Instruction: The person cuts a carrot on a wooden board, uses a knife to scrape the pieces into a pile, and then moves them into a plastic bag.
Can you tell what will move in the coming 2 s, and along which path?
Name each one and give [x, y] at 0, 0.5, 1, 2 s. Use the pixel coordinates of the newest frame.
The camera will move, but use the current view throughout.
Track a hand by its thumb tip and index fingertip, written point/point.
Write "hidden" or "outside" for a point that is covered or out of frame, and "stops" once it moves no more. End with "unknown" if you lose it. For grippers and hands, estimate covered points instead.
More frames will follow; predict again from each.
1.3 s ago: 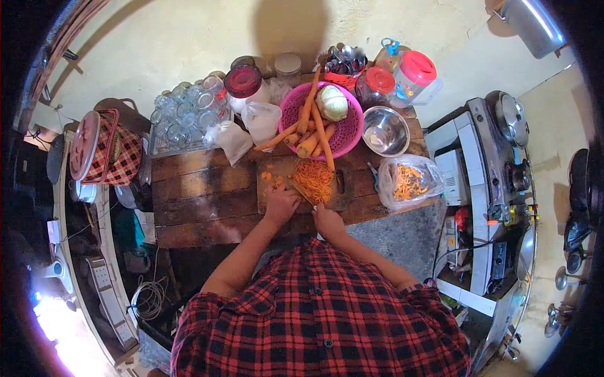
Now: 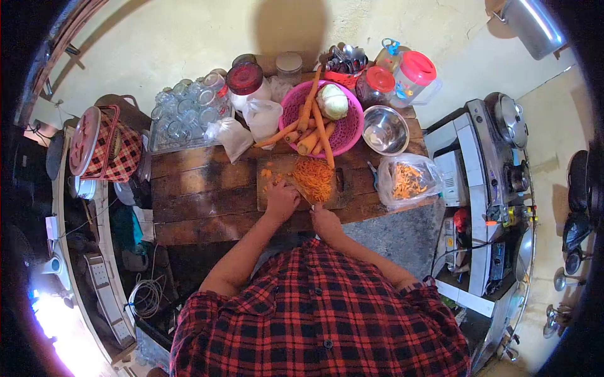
kitchen knife: [303, 193] [302, 193] [301, 192] [314, 200]
left hand: [298, 199]/[296, 197] [298, 199]/[296, 195] [298, 199]/[297, 195] [284, 194]/[278, 181]
right hand: [311, 211]/[318, 209] [309, 211]/[317, 210] [308, 211]/[315, 209] [325, 209]/[332, 206]

